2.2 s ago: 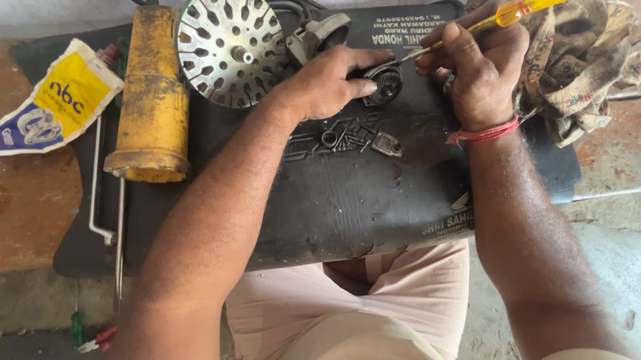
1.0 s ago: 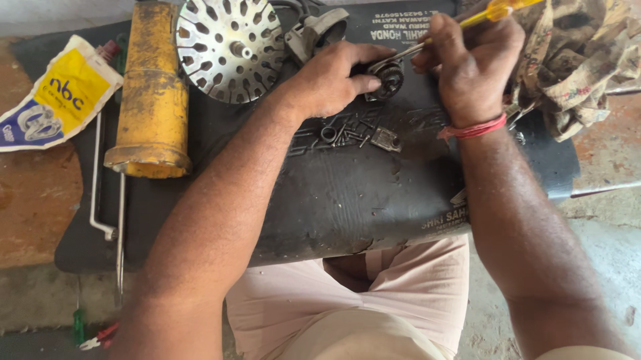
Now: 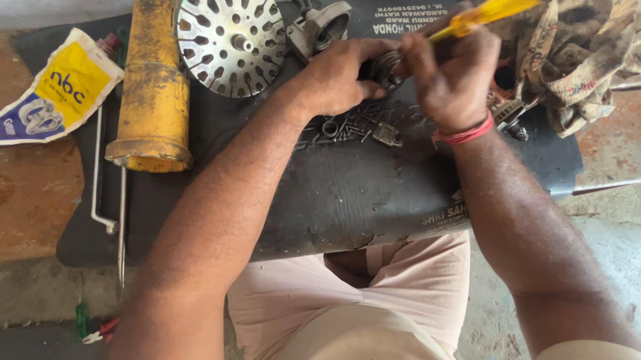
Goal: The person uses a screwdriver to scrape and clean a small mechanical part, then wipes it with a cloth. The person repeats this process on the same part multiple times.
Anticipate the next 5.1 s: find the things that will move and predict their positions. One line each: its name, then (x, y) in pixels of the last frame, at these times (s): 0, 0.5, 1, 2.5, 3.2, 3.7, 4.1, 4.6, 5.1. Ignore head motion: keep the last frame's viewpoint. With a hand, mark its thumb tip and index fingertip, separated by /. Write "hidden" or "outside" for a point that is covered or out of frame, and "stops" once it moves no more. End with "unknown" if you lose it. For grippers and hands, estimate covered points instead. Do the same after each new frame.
yellow-handled screwdriver: (459, 26) (488, 12) (525, 18) (572, 151) (599, 122) (605, 91) (622, 64) outside (622, 72)
dirty patterned cloth rag: (579, 58) (579, 58) (579, 58) (581, 55) (561, 53) (559, 48) (543, 60) (545, 68) (572, 70)
left hand: (383, 97)/(395, 52) (388, 93)/(399, 45) (386, 104)/(396, 46) (402, 73)/(404, 32) (502, 78)/(519, 22) (505, 89)/(508, 52) (486, 73)/(492, 56) (499, 67)/(508, 39) (487, 62)/(475, 46)
right hand: (406, 34)/(416, 41) (432, 13)/(445, 19) (468, 9)/(471, 9) (539, 127)/(553, 114) (545, 86)/(560, 87) (548, 72)/(565, 78) (572, 45)/(573, 68) (630, 9)/(621, 29) outside

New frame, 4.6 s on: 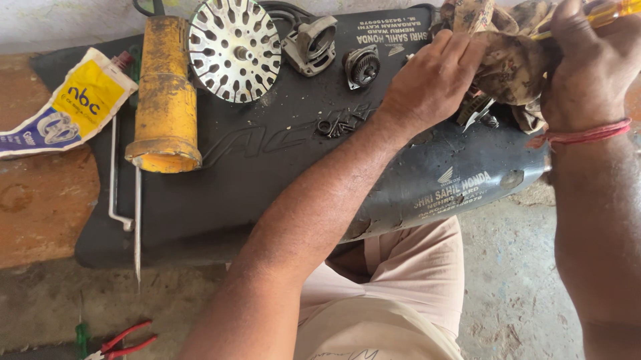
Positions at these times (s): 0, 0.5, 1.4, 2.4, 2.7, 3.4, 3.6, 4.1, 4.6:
yellow-handled screwdriver: (591, 18) (569, 60) (529, 136) (439, 114) (441, 110) (437, 110) (443, 105) (440, 106) (439, 109)
dirty patterned cloth rag: (506, 58) (527, 58) (536, 66) stops
left hand: (471, 66)/(476, 41) (461, 61)/(448, 48) (410, 52)/(425, 20) (376, 87)/(378, 45) (375, 88)/(379, 44) (375, 86)/(378, 42) (375, 87)/(378, 43) (372, 72)/(376, 41) (373, 76)/(376, 43)
right hand: (569, 10)/(565, 27) (638, 10)/(612, 10) (488, 113)/(496, 108) (404, 87)/(417, 89) (406, 85)/(419, 84) stops

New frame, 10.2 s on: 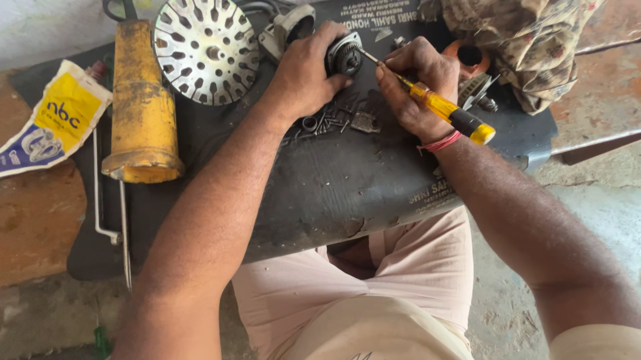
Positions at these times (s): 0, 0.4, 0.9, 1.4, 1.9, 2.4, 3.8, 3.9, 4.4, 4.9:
yellow-handled screwdriver: (419, 92) (412, 98) (416, 94) (414, 100) (420, 94) (419, 94) (418, 95) (413, 97) (432, 86) (421, 91)
right hand: (378, 71)/(392, 70) (377, 75)/(394, 76) (382, 74)/(394, 70) (382, 74)/(395, 74) (379, 73)/(392, 74) (380, 73)/(395, 74) (377, 73)/(390, 74) (379, 77)/(392, 78) (390, 64)/(403, 69) (383, 70)/(396, 72)

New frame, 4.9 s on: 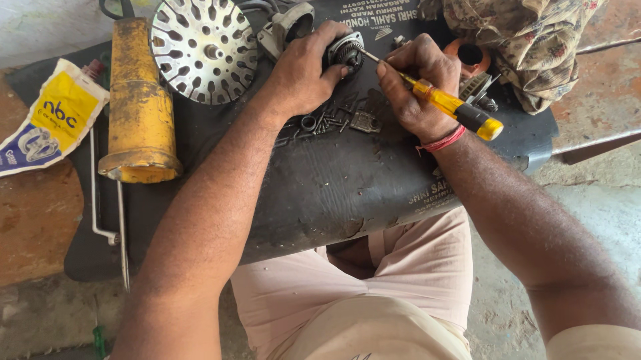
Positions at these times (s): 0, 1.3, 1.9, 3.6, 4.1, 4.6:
yellow-handled screwdriver: (423, 88) (448, 65) (467, 29) (457, 46) (437, 46) (436, 42)
left hand: (347, 69)/(347, 30) (344, 72)/(343, 28) (348, 72)/(346, 34) (350, 67)/(346, 3) (349, 65)/(339, 36) (346, 64)/(338, 38)
right hand: (384, 67)/(397, 69) (360, 59)/(365, 54) (385, 49)/(383, 48) (373, 48)/(382, 43) (366, 54)/(373, 46) (363, 50)/(373, 51)

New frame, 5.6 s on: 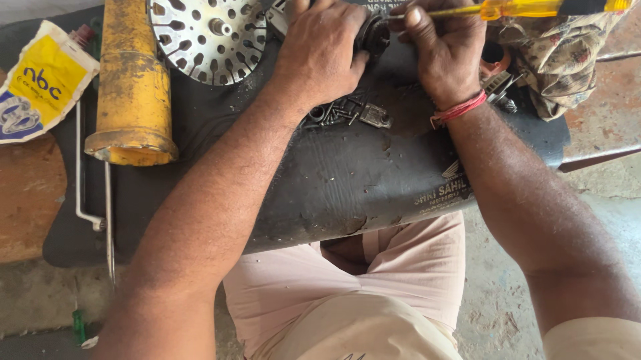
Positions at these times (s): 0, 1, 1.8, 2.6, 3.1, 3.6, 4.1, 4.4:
yellow-handled screwdriver: (491, 9) (464, 31) (466, 39) stops
small metal gear assembly: (374, 35) (358, 45) (356, 42) (355, 47) stops
left hand: (368, 54)/(358, 23) (357, 80)/outside (354, 69)/(358, 6) (360, 73)/(365, 24) stops
right hand: (408, 13)/(409, 9) (393, 27)/(390, 19) (395, 38)/(395, 43) (396, 27)/(397, 33) stops

